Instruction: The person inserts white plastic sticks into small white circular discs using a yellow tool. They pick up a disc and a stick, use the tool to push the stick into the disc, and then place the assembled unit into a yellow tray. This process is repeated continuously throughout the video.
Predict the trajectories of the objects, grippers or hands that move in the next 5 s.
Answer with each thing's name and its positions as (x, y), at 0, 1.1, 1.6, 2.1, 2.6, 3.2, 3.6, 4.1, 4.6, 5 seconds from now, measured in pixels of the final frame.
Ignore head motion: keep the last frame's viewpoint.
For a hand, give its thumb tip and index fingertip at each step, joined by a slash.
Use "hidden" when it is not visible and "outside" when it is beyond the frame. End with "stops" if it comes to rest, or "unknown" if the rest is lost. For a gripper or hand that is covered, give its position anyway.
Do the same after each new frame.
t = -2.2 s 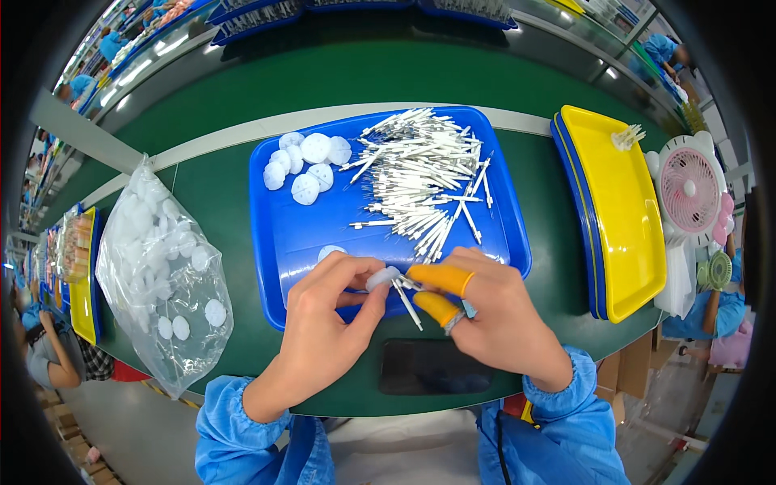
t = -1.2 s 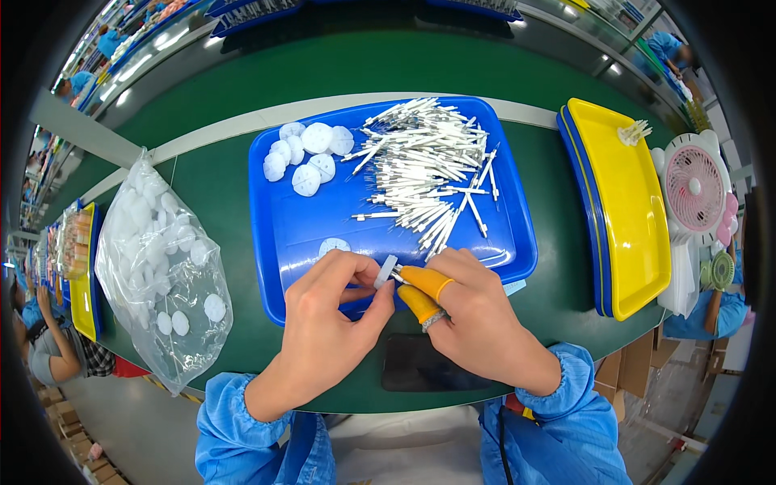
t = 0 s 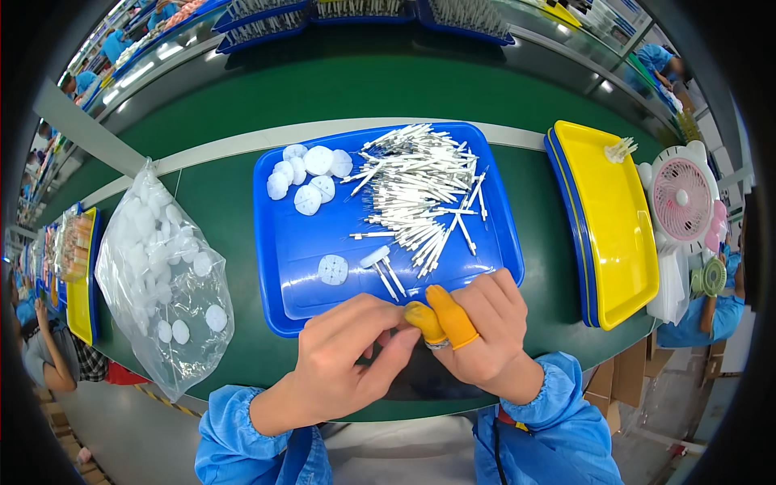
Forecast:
white perforated disc: (375, 256) (375, 256) (375, 256) (375, 256) (375, 256) (358, 256) (360, 256) (382, 275) (386, 281) (385, 289)
white plastic stick: hidden hidden hidden hidden hidden hidden (433, 268) (403, 293) (403, 287) (398, 294)
left hand: (410, 333)/(405, 324) (420, 362)/(424, 340) (424, 363)/(442, 345) (426, 366)/(420, 356) (367, 273)/(362, 258) (357, 264)/(356, 249) (361, 262)/(356, 250) (377, 288)/(377, 272) (382, 296)/(375, 283) (386, 302)/(381, 287)
right hand: (432, 331)/(435, 288) (414, 352)/(429, 337) (426, 366)/(414, 388) (416, 352)/(418, 353) (468, 279)/(455, 258) (462, 372)/(447, 352) (461, 272)/(453, 262) (436, 318)/(406, 285) (436, 316)/(413, 286) (425, 325)/(412, 303)

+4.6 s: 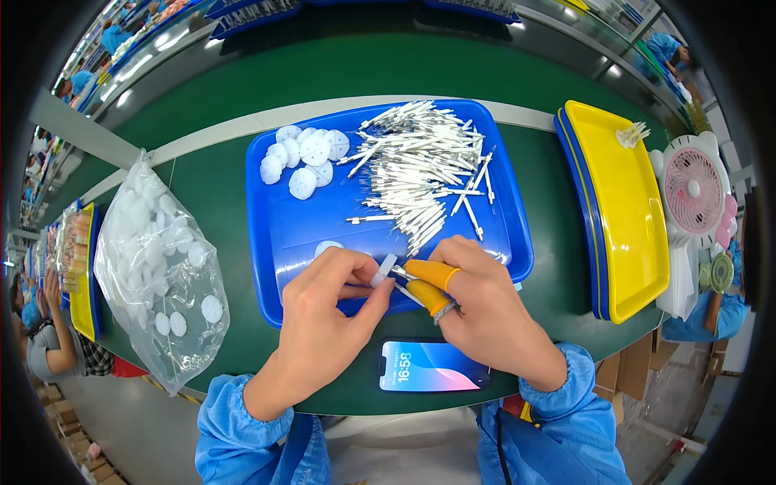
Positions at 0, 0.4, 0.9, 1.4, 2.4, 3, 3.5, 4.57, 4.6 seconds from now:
white perforated disc: (383, 269) (382, 279) (352, 253) (359, 257) (379, 276) (391, 272) (389, 273) (399, 286) (401, 287)
white plastic stick: hidden hidden (418, 248) (419, 260) (394, 281) hidden hidden hidden hidden
left hand: (381, 284)/(373, 270) (386, 291)/(379, 275) (352, 259)/(352, 245) (361, 265)/(351, 259) (379, 287)/(372, 272) (397, 302)/(386, 250) (393, 303)/(384, 250) (393, 316)/(389, 256) (393, 317)/(390, 257)
right hand: (438, 306)/(414, 274) (427, 315)/(413, 292) (449, 258)/(434, 242) (448, 282)/(433, 260) (426, 311)/(404, 286) (425, 305)/(414, 272) (431, 307)/(415, 280) (448, 327)/(423, 280) (448, 328)/(421, 281)

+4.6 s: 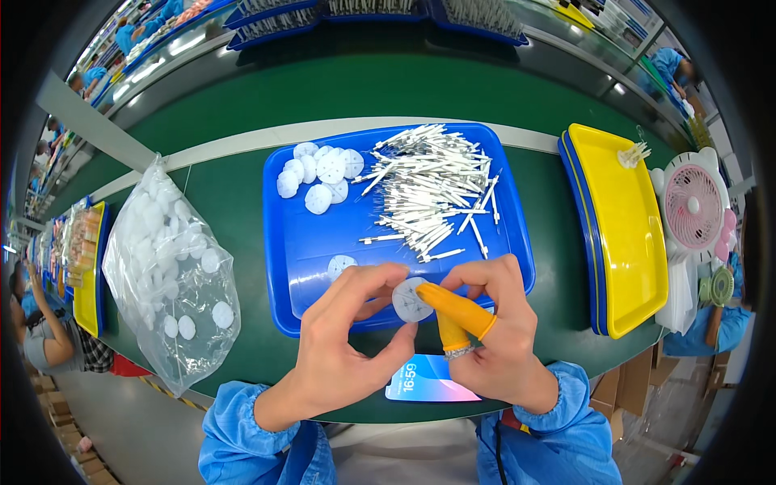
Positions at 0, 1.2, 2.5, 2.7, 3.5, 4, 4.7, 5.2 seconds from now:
white perforated disc: (413, 299) (415, 299) (419, 304) (417, 302) (434, 328) (423, 321) (615, 155) (618, 156)
left hand: (402, 329)/(403, 272) (405, 331)/(403, 267) (412, 336)/(412, 271) (408, 333)/(409, 269) (399, 324)/(417, 274) (394, 306)/(412, 278) (346, 270)/(332, 252) (360, 270)/(353, 259)
right hand: (453, 340)/(431, 295) (462, 335)/(438, 296) (464, 339)/(433, 309) (458, 346)/(432, 322) (437, 333)/(433, 306) (440, 331)/(437, 306) (624, 145)/(623, 137) (466, 273)/(457, 259)

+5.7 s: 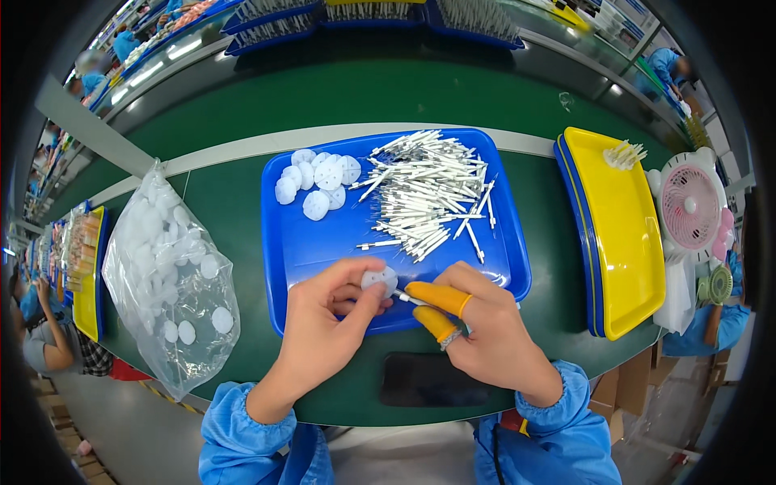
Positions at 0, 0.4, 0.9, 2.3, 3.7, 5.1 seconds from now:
white perforated disc: (380, 281) (384, 287) (391, 288) (381, 285) (306, 242) (378, 287)
white plastic stick: (411, 299) (404, 299) (403, 297) (409, 304) (329, 263) hidden
white plastic stick: hidden hidden hidden (405, 288) (329, 258) hidden
white plastic stick: hidden hidden hidden (386, 248) (369, 256) (391, 293)
left hand: (380, 288)/(383, 272) (381, 298)/(386, 276) (386, 301)/(383, 290) (382, 294)/(373, 284) (303, 251)/(298, 242) (377, 300)/(371, 288)
right hand: (426, 323)/(413, 290) (434, 333)/(413, 299) (428, 332)/(412, 301) (436, 310)/(411, 284) (399, 269)/(383, 250) (423, 323)/(403, 296)

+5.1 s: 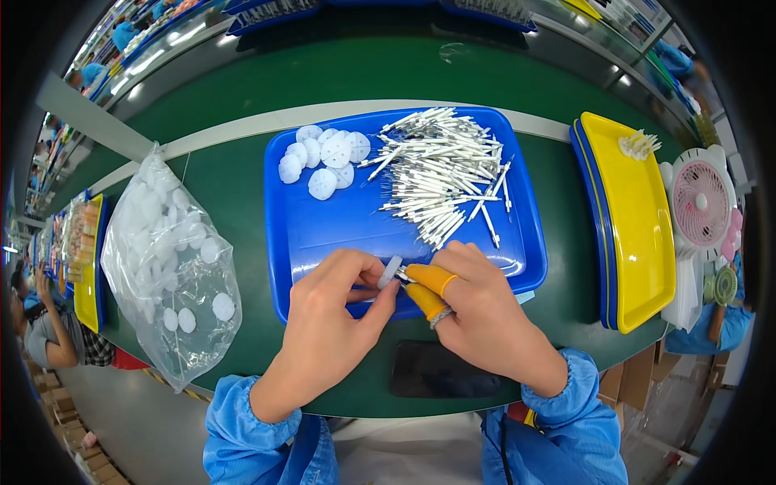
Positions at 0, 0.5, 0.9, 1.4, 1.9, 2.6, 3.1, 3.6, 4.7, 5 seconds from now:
white perforated disc: (389, 272) (389, 274) (372, 260) (391, 273) (394, 275) (398, 277) (399, 281) (394, 278) (404, 287) (412, 294)
white plastic stick: hidden hidden (439, 254) (412, 288) (405, 284) hidden hidden hidden hidden hidden
left hand: (388, 285)/(381, 272) (387, 288)/(384, 274) (373, 271)/(370, 257) (383, 284)/(385, 271) (394, 288)/(386, 276) (405, 293)/(396, 255) (410, 306)/(399, 252) (397, 302)/(392, 249) (409, 310)/(405, 256) (414, 316)/(414, 260)
right hand: (436, 310)/(416, 281) (426, 302)/(405, 278) (469, 267)/(455, 250) (453, 321)/(424, 286) (434, 313)/(414, 286) (447, 312)/(427, 275) (453, 333)/(420, 293) (459, 318)/(422, 292) (466, 320)/(434, 284) (456, 325)/(424, 292)

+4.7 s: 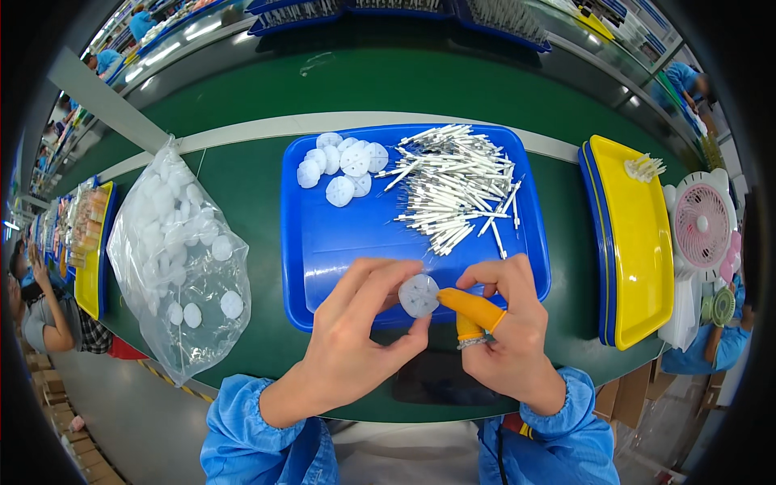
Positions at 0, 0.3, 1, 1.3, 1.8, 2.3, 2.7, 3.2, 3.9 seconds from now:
white perforated disc: (420, 295) (426, 301) (421, 299) (422, 298) (436, 293) (611, 217) (617, 167) (625, 166) (625, 166)
bunch of white discs: (330, 156) (330, 156) (330, 156) (330, 156) (330, 156) (335, 157) (333, 164) (343, 249) (333, 280)
white plastic stick: hidden hidden hidden hidden hidden hidden hidden (491, 229) (447, 285)
left hand: (418, 318)/(418, 265) (422, 324)/(427, 270) (421, 324)/(422, 266) (423, 321)/(422, 265) (427, 315)/(424, 248) (347, 175)/(343, 140) (341, 168)/(331, 146) (355, 245)/(353, 227) (341, 291)/(331, 276)
right hand: (472, 330)/(444, 294) (462, 334)/(434, 301) (465, 339)/(433, 304) (465, 340)/(442, 313) (453, 317)/(457, 294) (629, 212)/(628, 199) (630, 164)/(627, 149) (515, 267)/(496, 245) (464, 305)/(451, 273)

